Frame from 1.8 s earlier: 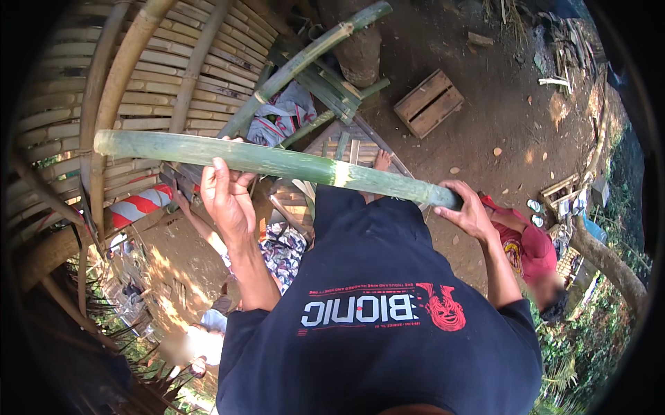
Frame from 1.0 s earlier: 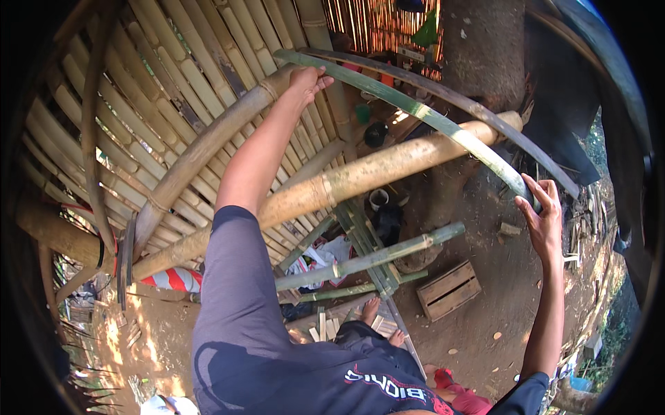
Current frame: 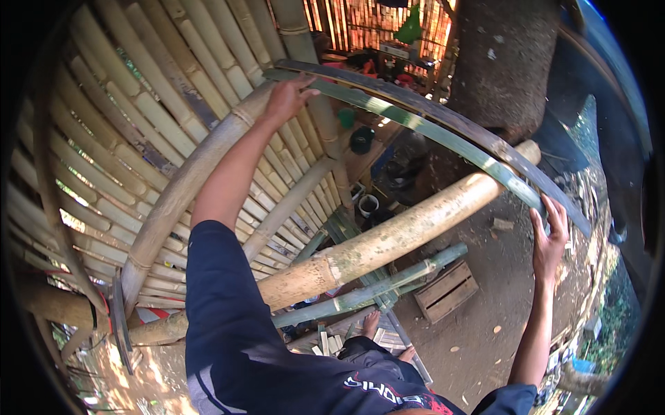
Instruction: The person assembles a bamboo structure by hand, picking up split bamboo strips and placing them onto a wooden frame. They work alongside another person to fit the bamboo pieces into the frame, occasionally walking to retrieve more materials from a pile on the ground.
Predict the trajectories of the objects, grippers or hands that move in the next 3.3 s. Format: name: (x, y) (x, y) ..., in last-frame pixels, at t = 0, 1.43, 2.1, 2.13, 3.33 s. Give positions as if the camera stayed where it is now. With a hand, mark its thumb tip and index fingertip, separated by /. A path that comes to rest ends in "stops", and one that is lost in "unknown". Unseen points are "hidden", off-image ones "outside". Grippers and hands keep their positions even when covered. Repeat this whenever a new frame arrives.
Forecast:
left hand: (317, 93)/(315, 77) (315, 87)/(314, 73) (314, 87)/(315, 73) (315, 87)/(315, 73) (320, 77)/(322, 78)
right hand: (537, 211)/(545, 197) (534, 205)/(546, 193) (567, 203)/(572, 193) (570, 204)/(575, 194) (548, 201)/(552, 186)

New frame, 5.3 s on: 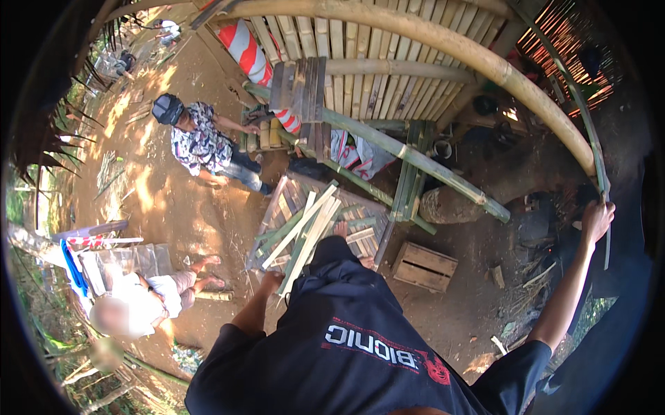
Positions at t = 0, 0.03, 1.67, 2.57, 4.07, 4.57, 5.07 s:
green split bamboo strip: (575, 91) (574, 88) (587, 106) stops
left hand: (287, 275)/(284, 280) (287, 273)/(285, 278) (292, 275)/(293, 274) (304, 248)/(305, 251) (298, 243)/(299, 245) (295, 254)/(296, 257) (293, 258)/(295, 262)
right hand: (598, 197)/(605, 187) (598, 198)/(605, 187) (422, 303)/(418, 301) (414, 275)/(413, 280) (421, 271)/(418, 275) (421, 268)/(420, 276) (418, 250)/(418, 255)

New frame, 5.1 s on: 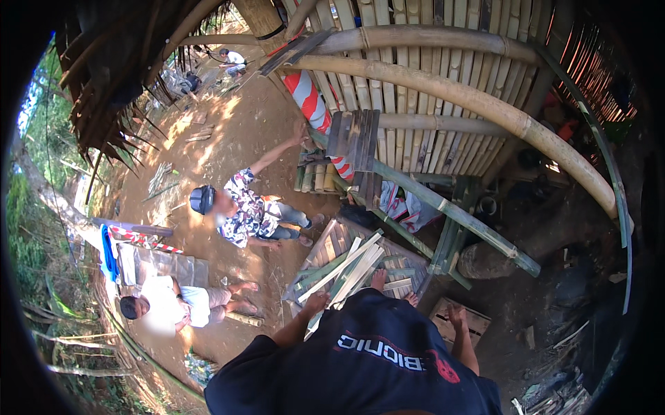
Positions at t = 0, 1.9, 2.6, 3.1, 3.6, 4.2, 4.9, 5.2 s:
green split bamboo strip: (327, 269) (327, 269) (327, 269) (327, 269) (327, 269) (327, 269) (343, 263) (325, 265)
left hand: (329, 294)/(329, 298) (332, 308)/(332, 304) (335, 308)/(334, 313) (335, 311)/(334, 315) (322, 346)/(329, 349) (341, 300)/(341, 301) (332, 275)/(335, 271) (319, 279)/(323, 274)
right hand: (448, 305)/(447, 309) (444, 327)/(445, 330) (450, 310)/(449, 313) (448, 314)/(448, 316) (450, 318)/(451, 319) (411, 327)/(418, 317) (411, 325)/(417, 314) (403, 328)/(408, 325)

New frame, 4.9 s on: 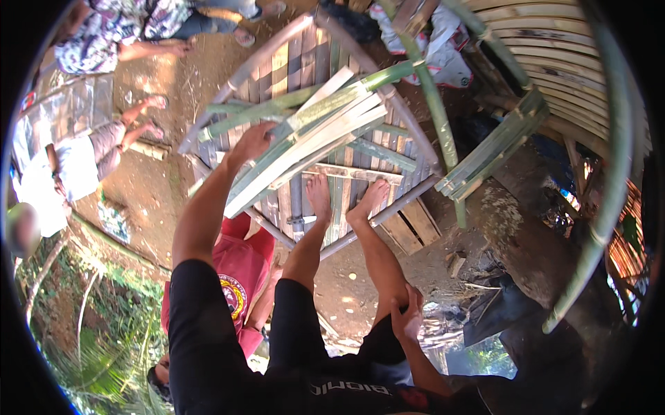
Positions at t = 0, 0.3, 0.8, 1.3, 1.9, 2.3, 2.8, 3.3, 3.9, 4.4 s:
green split bamboo strip: (301, 120) (261, 174) hidden hidden hidden hidden hidden hidden hidden hidden
left hand: (270, 137)/(277, 127) (235, 209)/(247, 187) unknown
right hand: (394, 303)/(409, 286) (379, 295)/(385, 285) (469, 325)/(469, 301) outside/(465, 402) unknown

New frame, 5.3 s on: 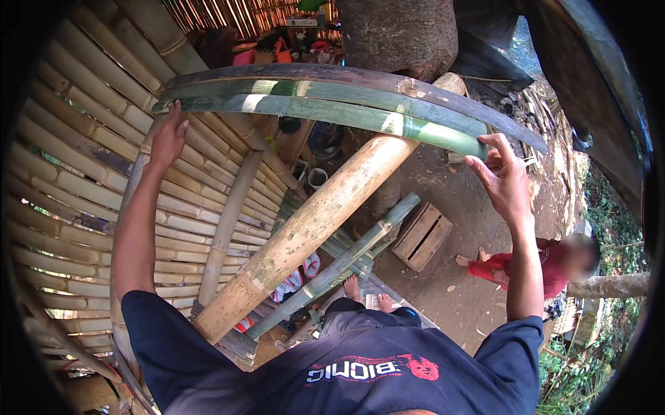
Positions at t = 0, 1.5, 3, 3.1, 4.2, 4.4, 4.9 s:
green split bamboo strip: (317, 110) (311, 113) (318, 132) (319, 130) (321, 109) (310, 106) (316, 106)
left hand: (183, 123)/(179, 100) (187, 113)/(178, 101) (191, 113)/(172, 105) (190, 113)/(171, 105) (263, 289)/(239, 261) (329, 361)/(313, 351) (366, 398)/(360, 395)
right hand: (469, 161)/(483, 145) (466, 159)/(479, 144) (466, 163)/(480, 146) (466, 163)/(480, 146) (463, 147)/(476, 133) (459, 142)/(470, 129) (457, 138)/(469, 122)

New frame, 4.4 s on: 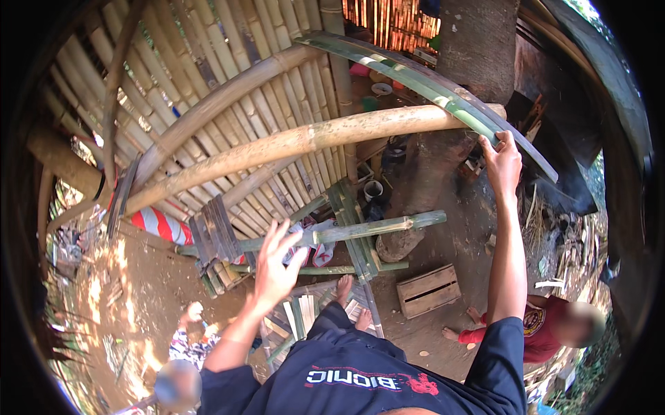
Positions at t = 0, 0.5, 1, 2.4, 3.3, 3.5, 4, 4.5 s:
yellow-green split bamboo strip: hidden (238, 348) (238, 348) (261, 347) (332, 350) (342, 326) (333, 211) (366, 88)
left hand: (304, 253)/(298, 235) (290, 366)/(286, 362) (284, 378)/(282, 374) (287, 340)/(290, 335) (363, 347)/(364, 338) (344, 320)/(348, 317) (252, 138)/(264, 140) (299, 51)/(297, 51)
right hand: (485, 138)/(498, 137) (485, 136)/(499, 135) (455, 194)/(462, 191) (361, 332)/(359, 332) (329, 358)/(339, 338) (378, 329)/(392, 297) (431, 303)/(443, 297) (457, 202)/(473, 180)

